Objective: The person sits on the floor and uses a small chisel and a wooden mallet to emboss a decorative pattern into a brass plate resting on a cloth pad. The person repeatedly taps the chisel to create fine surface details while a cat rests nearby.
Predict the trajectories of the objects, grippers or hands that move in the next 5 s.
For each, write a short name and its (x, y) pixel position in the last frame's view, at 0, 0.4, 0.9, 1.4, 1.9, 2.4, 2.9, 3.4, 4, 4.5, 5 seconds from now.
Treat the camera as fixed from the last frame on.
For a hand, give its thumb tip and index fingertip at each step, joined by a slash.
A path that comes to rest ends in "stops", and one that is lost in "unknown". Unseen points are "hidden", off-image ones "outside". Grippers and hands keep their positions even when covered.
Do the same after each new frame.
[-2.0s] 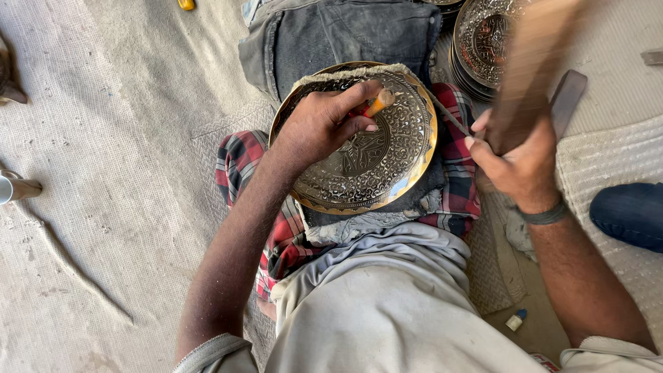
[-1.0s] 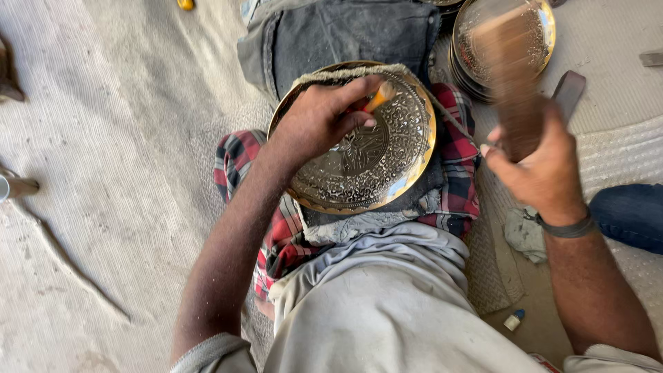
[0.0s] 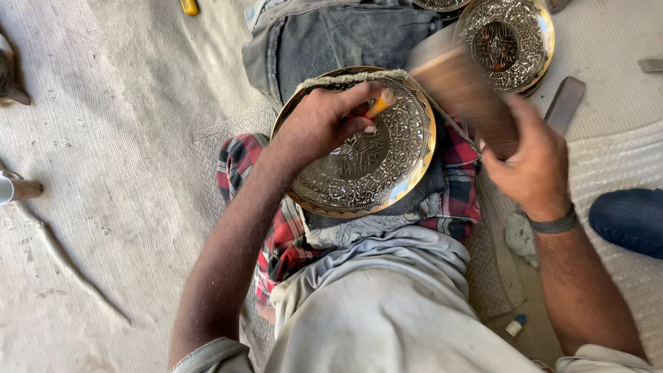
small chisel with orange handle: (377, 107) (380, 102) (381, 100) (381, 100) (382, 102) (381, 104) (376, 107) (208, 240) (170, 166) (258, 166) (270, 180)
wooden bar mallet: (471, 98) (553, 87) (556, 89) (545, 96) (535, 95) (463, 116) (453, 129) (478, 158) (475, 158) (474, 157) (428, 48)
left hand: (378, 124)/(384, 81) (379, 127)/(385, 84) (379, 125)/(386, 79) (378, 124)/(387, 80) (380, 126)/(389, 83) (378, 128)/(389, 85) (377, 126)/(392, 85) (217, 233)/(197, 232) (181, 167)/(156, 156) (272, 172)/(245, 150) (282, 179)/(275, 181)
right hand: (490, 146)/(509, 104) (485, 143)/(512, 108) (480, 142)/(512, 99) (482, 141)/(508, 102) (481, 145)/(500, 110) (485, 153)/(500, 106) (479, 174)/(497, 125) (457, 182)/(459, 155) (455, 178)/(457, 154) (452, 177)/(459, 153) (423, 104)/(444, 58)

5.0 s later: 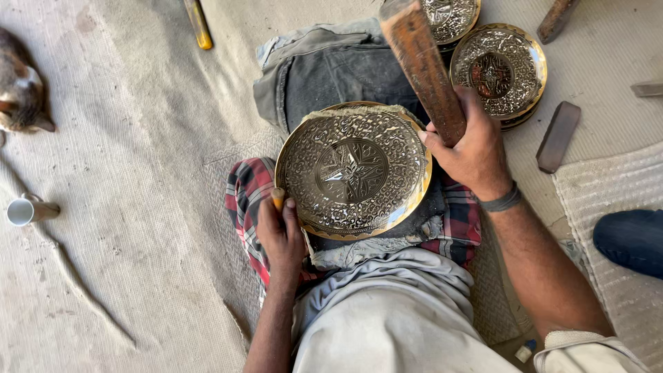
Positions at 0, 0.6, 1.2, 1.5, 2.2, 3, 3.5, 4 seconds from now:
small chisel with orange handle: (279, 201) (285, 160) (300, 153) (273, 168) (268, 185) (335, 139) (363, 128) (366, 132)
wooden bar mallet: (430, 83) (431, 151) (428, 135) (421, 120) (404, 97) (491, 152) (483, 151) (447, 134)
left hand: (290, 200)/(284, 202) (290, 163)/(283, 158) (302, 159)/(295, 145) (288, 168)/(283, 166) (279, 176)/(274, 177) (350, 148)/(331, 122) (374, 147)/(362, 114) (374, 147)/(368, 111)
right hand: (425, 133)/(444, 92) (424, 188)/(444, 153) (423, 170)/(445, 130) (428, 158)/(451, 119) (418, 142)/(434, 102) (438, 187)/(459, 175) (434, 187)/(456, 173) (456, 169)/(481, 128)

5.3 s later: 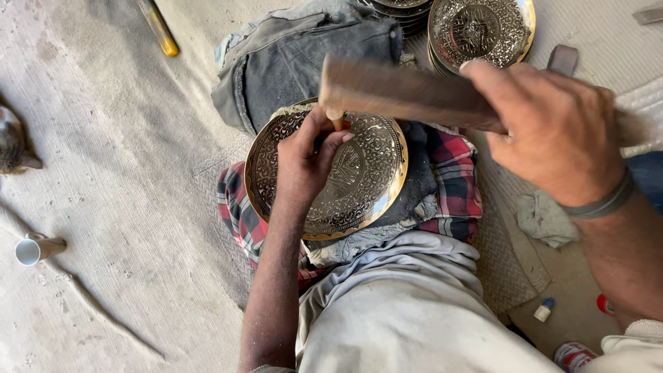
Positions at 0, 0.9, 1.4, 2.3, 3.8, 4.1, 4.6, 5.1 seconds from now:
wooden bar mallet: (456, 102) (441, 80) (457, 67) (455, 108) (445, 118) (445, 92) (524, 73) (467, 70)
right hand: (486, 116)/(474, 71) (470, 114)/(473, 57) (466, 120)/(481, 61) (481, 118)/(466, 78) (479, 133)/(462, 91) (486, 116)/(476, 65) (469, 128)/(477, 100) (477, 121)/(488, 61)

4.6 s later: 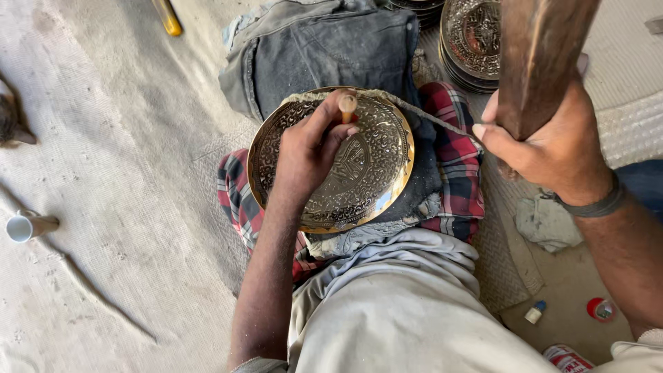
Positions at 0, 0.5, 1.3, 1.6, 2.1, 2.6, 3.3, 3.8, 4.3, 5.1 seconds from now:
small chisel with orange handle: (347, 113) (348, 110) (339, 120) (343, 125) (343, 120) (344, 123) (345, 124) (342, 123) (345, 123) (348, 128)
wooden bar mallet: (539, 73) (479, 68) (526, 66) (459, 108) (446, 98) (448, 96) (443, 100) (537, 70) (450, 87) (445, 113)
left hand: (354, 132)/(345, 95) (355, 133)/(345, 96) (350, 137)/(334, 100) (351, 137)/(336, 100) (351, 140)/(339, 101) (351, 139)/(341, 101) (351, 140)/(342, 102) (352, 143)/(340, 106) (353, 144)/(343, 103) (356, 148)/(347, 104)
right hand: (478, 128)/(488, 99) (487, 121)/(501, 59) (467, 128)/(478, 99) (487, 119)/(478, 80) (486, 134)/(480, 80) (491, 134)/(489, 74) (497, 137)/(490, 90) (479, 125)/(494, 62) (486, 137)/(488, 73) (485, 140)/(479, 93)

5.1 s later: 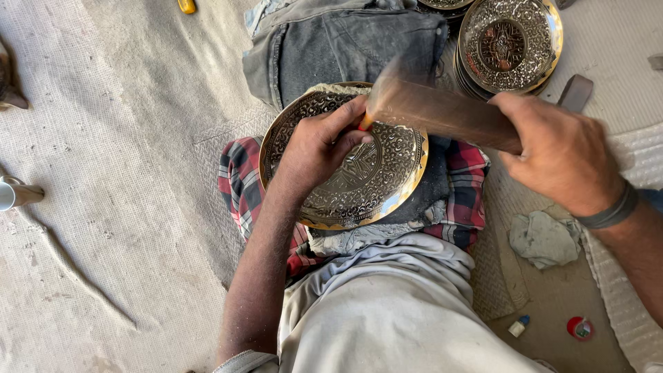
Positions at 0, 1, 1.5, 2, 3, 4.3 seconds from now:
small chisel with orange handle: (367, 121) (369, 121) (374, 122) (372, 123) (349, 127) (338, 113)
wooden bar mallet: (461, 117) (485, 89) (467, 110) (516, 89) (464, 136) (440, 81)
left hand: (372, 141)/(369, 97) (372, 142)/(375, 98) (373, 145)/(378, 101) (372, 146)/(381, 103) (356, 140)/(353, 103) (351, 122)/(327, 87)
right hand: (496, 148)/(498, 100) (487, 145)/(504, 99) (492, 156)/(505, 107) (481, 150)/(509, 99) (468, 181)/(486, 137) (492, 109)/(471, 50)

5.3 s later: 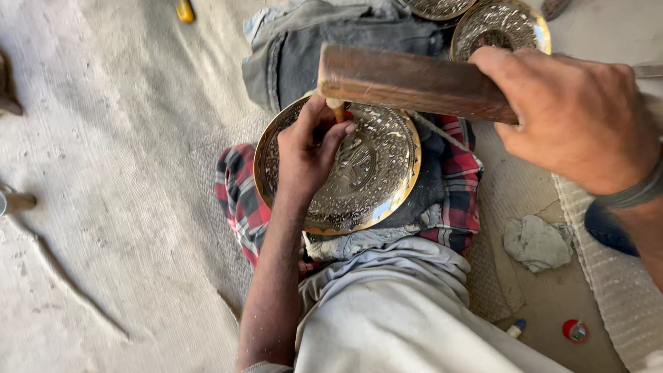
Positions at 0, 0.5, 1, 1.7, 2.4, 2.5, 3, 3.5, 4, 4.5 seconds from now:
wooden bar mallet: (456, 88) (463, 60) (456, 97) (461, 104) (501, 63) (456, 101) (456, 96) (498, 60) (453, 104) (461, 78)
left hand: (351, 121)/(335, 85) (347, 128)/(326, 96) (347, 130)/(330, 95) (350, 131)/(336, 92) (350, 132)/(340, 89) (350, 133)/(340, 89) (352, 137)/(338, 98) stops
right hand: (511, 111)/(491, 59) (503, 108)/(509, 40) (507, 119)/(485, 64) (518, 122)/(494, 77) (482, 121)/(508, 68) (513, 120)/(498, 83) (500, 142)/(497, 73) (485, 109)/(502, 42) (512, 119)/(491, 78) (486, 125)/(491, 58)

